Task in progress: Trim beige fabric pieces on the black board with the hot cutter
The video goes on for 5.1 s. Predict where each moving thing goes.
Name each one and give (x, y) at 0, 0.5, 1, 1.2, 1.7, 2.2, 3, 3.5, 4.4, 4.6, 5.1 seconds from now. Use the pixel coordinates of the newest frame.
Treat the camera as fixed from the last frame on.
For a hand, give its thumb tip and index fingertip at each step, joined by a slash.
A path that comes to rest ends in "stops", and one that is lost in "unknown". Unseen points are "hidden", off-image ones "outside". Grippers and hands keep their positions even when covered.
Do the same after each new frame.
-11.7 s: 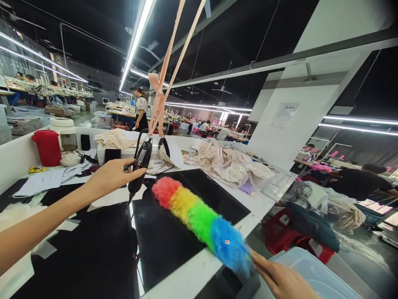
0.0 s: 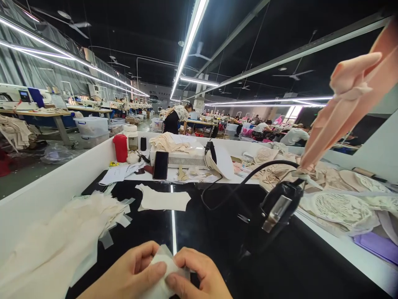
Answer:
black electric hot cutter: (274, 215) (274, 215) (274, 215) (274, 215) (274, 215) (265, 205) (209, 193) stops
beige fabric piece: (162, 276) (156, 281) (161, 276) (165, 280) (162, 276) (164, 283) (155, 283) (154, 282) (152, 284) stops
left hand: (168, 262)/(166, 268) (167, 257)/(152, 272) (166, 244)/(165, 250) (164, 251)/(175, 250) (165, 277)/(182, 278) (168, 276)/(191, 277) (179, 279)/(193, 269) (180, 276)/(193, 268) (178, 276)/(191, 269) (179, 276)/(191, 269) (177, 279)/(191, 272)

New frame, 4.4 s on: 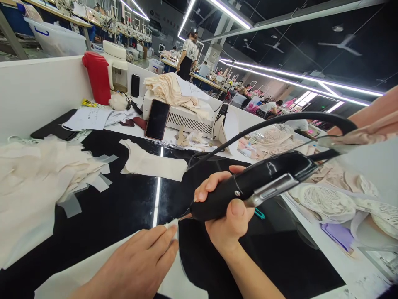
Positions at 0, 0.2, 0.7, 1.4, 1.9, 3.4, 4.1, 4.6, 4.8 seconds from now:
black electric hot cutter: (252, 188) (253, 186) (254, 189) (253, 192) (253, 192) hidden (385, 295) outside outside
beige fabric piece: (131, 259) (130, 259) (130, 259) (131, 258) (127, 260) (121, 251) (134, 251) stops
left hand: (163, 256)/(178, 242) (164, 254)/(177, 241) (162, 257)/(177, 244) (151, 256)/(176, 241) (158, 255)/(174, 241) (171, 240)/(167, 235) (184, 291)/(188, 260) outside/(191, 274) outside/(191, 275)
right hand: (233, 196)/(231, 171) (237, 193)/(235, 170) (232, 199)/(233, 173) (226, 199)/(229, 174) (224, 205)/(226, 176) unknown

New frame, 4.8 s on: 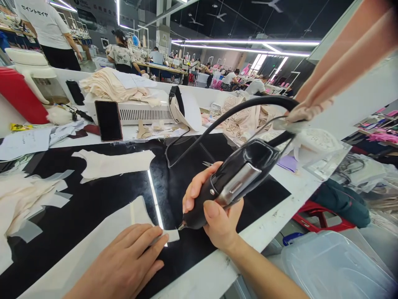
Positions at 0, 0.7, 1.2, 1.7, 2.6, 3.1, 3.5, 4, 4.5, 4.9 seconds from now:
black electric hot cutter: (231, 183) (227, 185) (235, 192) (236, 191) (201, 185) (215, 187) (211, 197) (221, 197) (219, 196) (214, 170)
beige fabric piece: (109, 241) (107, 242) (107, 243) (107, 244) (104, 255) (103, 254) (105, 253) (106, 251) (104, 251) (133, 231)
left hand: (165, 262)/(169, 240) (165, 262)/(168, 239) (168, 263)/(169, 239) (161, 259)/(166, 243) (164, 252)/(166, 240) (162, 252)/(165, 243) (165, 252)/(166, 240) (163, 252)/(165, 242) (165, 254)/(165, 240) (141, 230)/(145, 234)
right hand: (204, 205)/(211, 183) (196, 202)/(207, 179) (204, 208)/(212, 179) (208, 206)/(216, 179) (177, 190)/(188, 173) (192, 192)/(200, 173) (187, 211)/(196, 182) (199, 205)/(206, 178) (198, 201)/(202, 179) (195, 169)/(202, 160)

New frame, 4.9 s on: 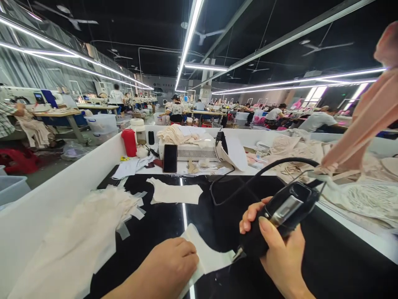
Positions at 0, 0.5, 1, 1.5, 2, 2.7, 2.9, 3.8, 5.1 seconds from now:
black electric hot cutter: (279, 218) (274, 206) (261, 201) (253, 201) (255, 203) (249, 210) (253, 214) (252, 220) (275, 230)
beige fabric piece: (187, 262) (183, 285) (184, 274) (182, 274) (181, 278) (177, 282) (181, 288) (183, 267) (171, 279)
left hand: (194, 263)/(197, 270) (198, 255)/(201, 264) (203, 263)/(215, 240) (200, 264)/(213, 243) (198, 264)/(213, 243) (199, 270)/(218, 243) (203, 278)/(220, 244) (185, 273)/(193, 279) (177, 245)/(194, 244)
right hand: (255, 212)/(262, 205) (251, 206)/(261, 198) (237, 205)/(248, 201) (228, 206)/(243, 203) (230, 209)/(243, 207) (225, 217)/(235, 209) (228, 218)/(236, 205) (229, 221)/(234, 209) (247, 237)/(252, 218)

